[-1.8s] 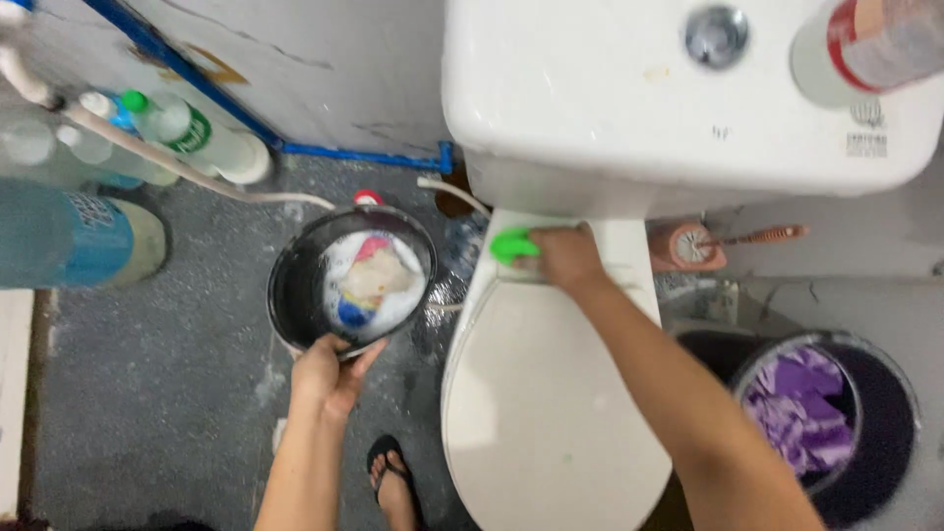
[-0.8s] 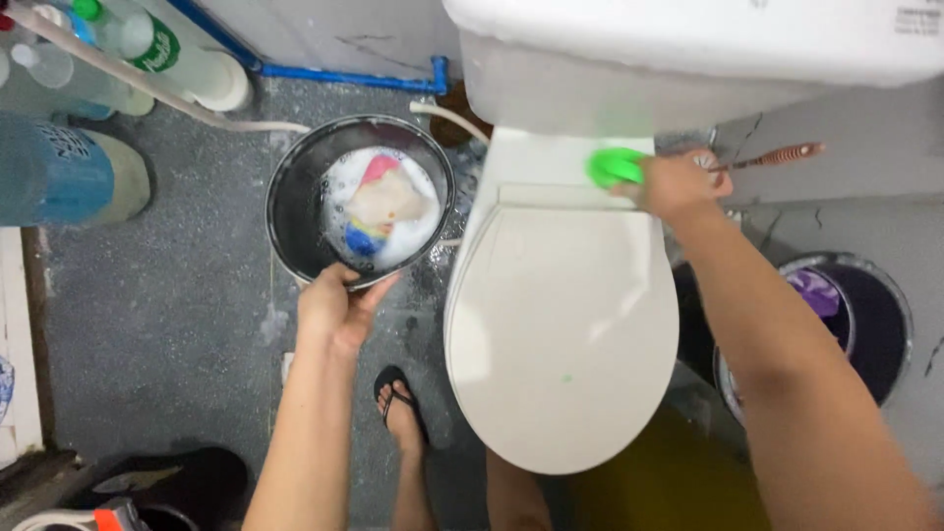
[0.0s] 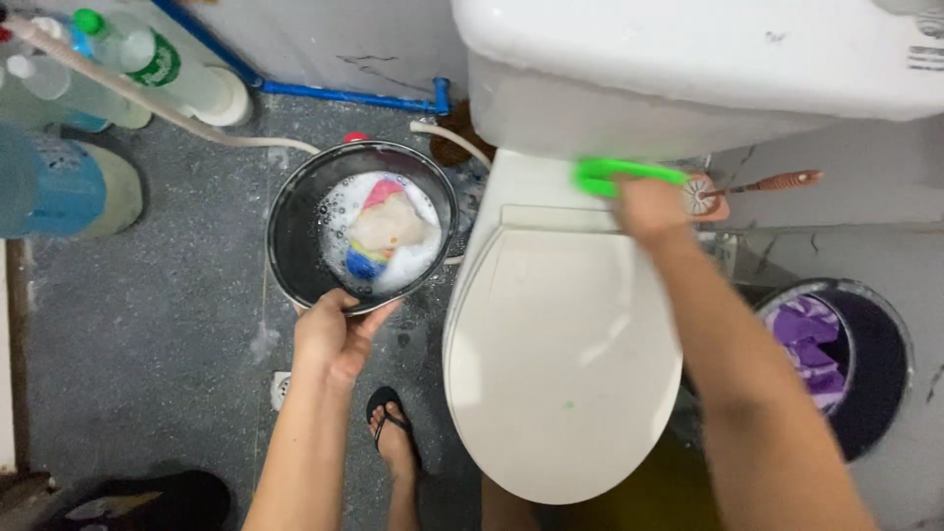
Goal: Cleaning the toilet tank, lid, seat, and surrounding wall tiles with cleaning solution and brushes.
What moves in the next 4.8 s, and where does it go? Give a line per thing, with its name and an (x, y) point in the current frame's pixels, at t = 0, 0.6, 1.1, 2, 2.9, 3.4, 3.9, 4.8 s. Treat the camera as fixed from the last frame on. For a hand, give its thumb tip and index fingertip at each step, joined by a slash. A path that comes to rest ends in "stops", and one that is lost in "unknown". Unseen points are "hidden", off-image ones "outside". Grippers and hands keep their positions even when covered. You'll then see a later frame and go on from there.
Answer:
black plastic basin: (363, 227) (374, 239) (386, 238) (466, 278) (251, 280) (271, 279) (309, 272) (426, 266)
green scrub brush: (622, 177) (524, 215) (581, 221) (661, 254) (447, 281) (452, 222) (483, 242) (576, 337)
small white cleaning cloth: (389, 226) (398, 235) (410, 236) (495, 272) (275, 272) (288, 274) (324, 272) (425, 262)
left hand: (351, 296)/(366, 289) (363, 302)/(369, 292) (373, 306)/(374, 292) (449, 342)/(454, 333) (253, 350)/(259, 336) (263, 348)/(255, 326) (293, 342)/(256, 310) (392, 324)/(334, 280)
right hand: (616, 195)/(624, 186) (518, 226)/(544, 206) (564, 222)/(603, 219) (662, 251)/(675, 271) (430, 295)/(447, 289) (447, 252)/(491, 228) (479, 269)/(512, 252) (561, 343)/(593, 321)

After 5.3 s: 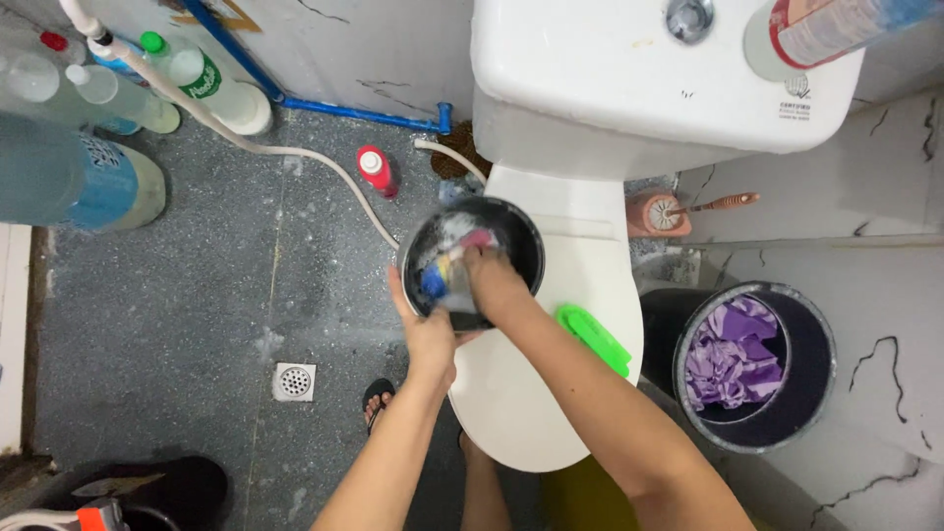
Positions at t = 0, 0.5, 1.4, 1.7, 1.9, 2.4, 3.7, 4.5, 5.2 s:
black plastic basin: (472, 263) (477, 268) (483, 262) (428, 250) (374, 247) (333, 198) (393, 138) (398, 142) (388, 154)
small white cleaning cloth: (469, 270) (468, 306) (694, 210) (650, 196) (654, 184) (586, 176) (596, 135) (691, 165) (641, 187)
left hand: (445, 310)/(391, 271) (450, 315)/(396, 271) (460, 316)/(406, 278) (414, 307)/(392, 282) (361, 307)/(330, 278) (288, 237)/(291, 216) (352, 163)/(368, 172) (358, 160)/(374, 176) (357, 178)/(368, 184)
right hand: (475, 280)/(474, 254) (465, 314)/(469, 306) (706, 210)/(687, 201) (674, 191)/(677, 190) (646, 188)/(658, 185) (578, 173)/(612, 166) (597, 129)/(604, 124) (678, 153)/(684, 165) (630, 180)/(645, 188)

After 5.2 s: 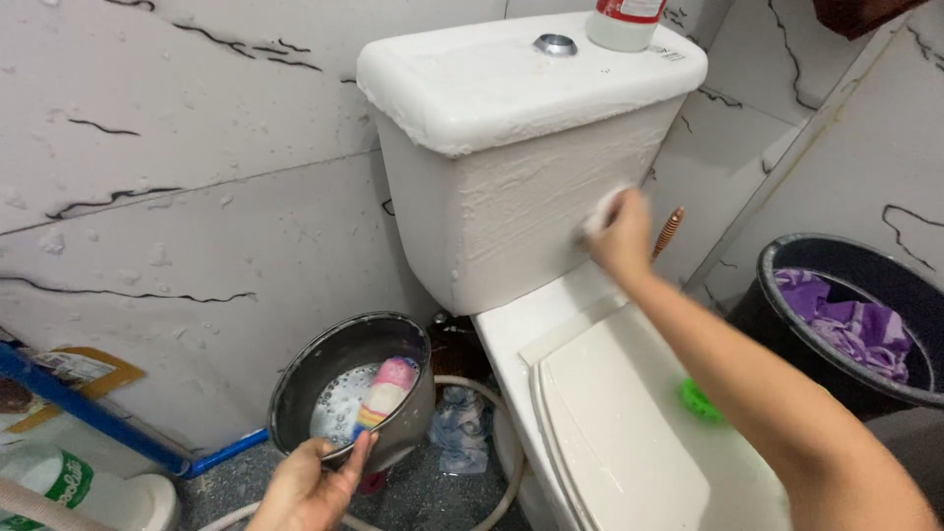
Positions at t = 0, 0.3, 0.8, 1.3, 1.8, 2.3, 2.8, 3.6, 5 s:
black plastic basin: (352, 392) (360, 397) (375, 406) (353, 418) (332, 410) (353, 410) (364, 398) (344, 393) (412, 394)
small white cleaning cloth: (602, 215) (609, 219) (504, 296) (465, 295) (426, 203) (386, 139) (437, 185) (469, 315) (593, 304)
left hand: (333, 445)/(349, 448) (344, 450)/(365, 448) (366, 465)/(377, 458) (348, 478)/(344, 470) (335, 463)/(331, 451) (350, 461)/(356, 442) (362, 450)/(375, 434) (342, 448)/(352, 428) (404, 445)/(412, 426)
right hand: (588, 221)/(606, 212) (597, 234)/(613, 219) (515, 292)/(516, 288) (468, 292)/(474, 280) (430, 241)/(418, 208) (402, 182)/(402, 160) (459, 226)/(422, 204) (485, 338)/(470, 323) (607, 313)/(584, 309)

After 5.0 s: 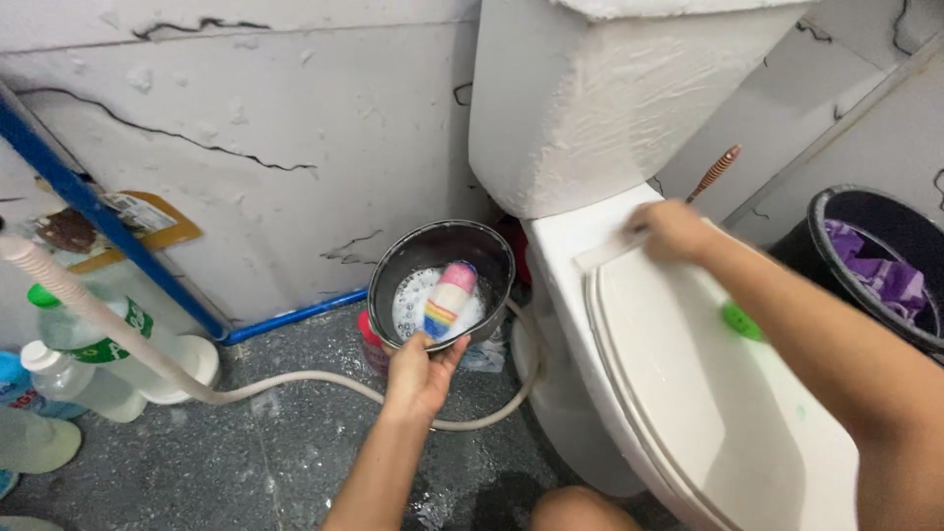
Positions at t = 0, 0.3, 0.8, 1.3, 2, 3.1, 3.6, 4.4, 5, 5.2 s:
black plastic basin: (441, 286) (449, 283) (451, 294) (442, 298) (459, 297) (536, 291) (489, 285) (427, 270) (507, 256) (521, 255)
green scrub brush: (743, 322) (743, 322) (743, 322) (743, 322) (743, 322) (743, 322) (743, 322) (586, 245) (615, 248) (615, 248)
small white cleaning cloth: (634, 235) (643, 227) (578, 309) (570, 313) (566, 361) (796, 512) (747, 457) (585, 251) (668, 262) (752, 335)
left hand: (428, 331)/(435, 318) (435, 328)/(443, 317) (438, 340)/(429, 322) (427, 347)/(428, 329) (432, 349)/(441, 330) (502, 340)/(514, 319) (453, 343)/(469, 329) (400, 333)/(417, 321) (467, 306)/(483, 298) (483, 312)/(498, 300)
right hand: (647, 245)/(623, 239) (638, 236)/(646, 229) (566, 310)/(577, 309) (573, 321)/(583, 330) (569, 380)/(558, 377) (778, 512)/(795, 474) (737, 463)/(736, 434) (579, 271)/(576, 256) (670, 272)/(677, 244) (749, 351)/(757, 311)

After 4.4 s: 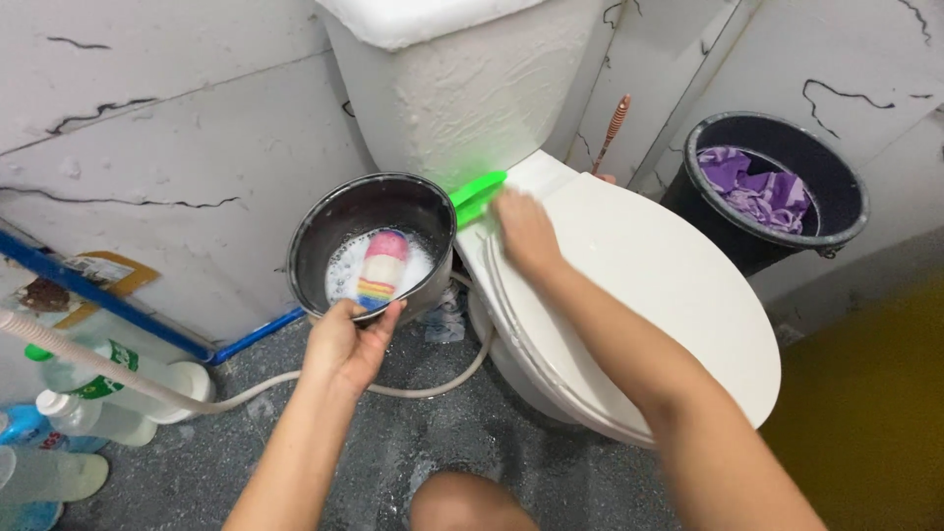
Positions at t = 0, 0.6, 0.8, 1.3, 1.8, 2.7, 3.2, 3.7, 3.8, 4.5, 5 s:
black plastic basin: (372, 249) (434, 222) (444, 218) (450, 230) (473, 231) (407, 243) (410, 243) (428, 237) (429, 240) (488, 228) (462, 241)
green scrub brush: (476, 198) (501, 193) stops
small white cleaning cloth: (501, 202) (582, 194) (665, 237) (728, 383) (656, 391) (572, 186) (632, 311) (549, 333) (551, 326) (637, 431) (761, 381)
left hand: (361, 303)/(376, 292) (411, 270)/(426, 261) (423, 271)/(437, 259) (430, 280)/(444, 269) (446, 286)/(460, 273) (386, 297)/(401, 290) (393, 294)/(407, 283) (402, 283)/(422, 276) (403, 288)/(424, 281) (453, 273)/(476, 267) (426, 282)/(446, 280)
right hand: (501, 220)/(495, 208) (585, 202)/(587, 176) (664, 251)/(664, 216) (706, 385)/(723, 350) (646, 391)/(645, 363) (569, 186)/(579, 173) (619, 316)/(613, 294) (537, 330)/(540, 330) (544, 325)/(543, 322) (616, 425)/(625, 405) (760, 380)/(785, 368)

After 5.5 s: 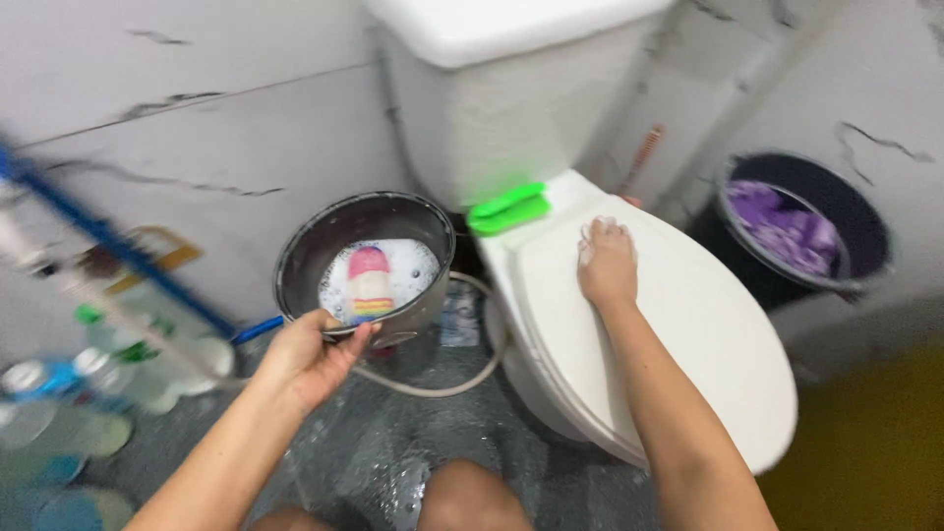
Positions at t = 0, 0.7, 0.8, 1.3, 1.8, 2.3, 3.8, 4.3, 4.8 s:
black plastic basin: (366, 268) (278, 342) (275, 344) (278, 322) (276, 285) (258, 296) (261, 300) (273, 325) (271, 371)
small white cleaning cloth: (593, 239) (257, 349) (262, 349) (293, 317) (346, 99) (431, 208) (281, 98) (287, 207) (149, 210)
left hand: (339, 317)/(361, 311) (241, 390)/(203, 371) (240, 391)/(203, 371) (253, 365)/(211, 349) (253, 324)/(246, 316) (238, 342)/(248, 343) (239, 344)/(254, 345) (243, 371)/(259, 367) (240, 420)/(225, 413)
right hand: (586, 247)/(600, 223) (262, 359)/(253, 334) (270, 375)/(259, 346) (301, 325)/(297, 307) (335, 118)/(353, 90) (426, 195)/(426, 191) (301, 121)/(275, 104) (299, 215)/(268, 218) (184, 225)/(135, 219)

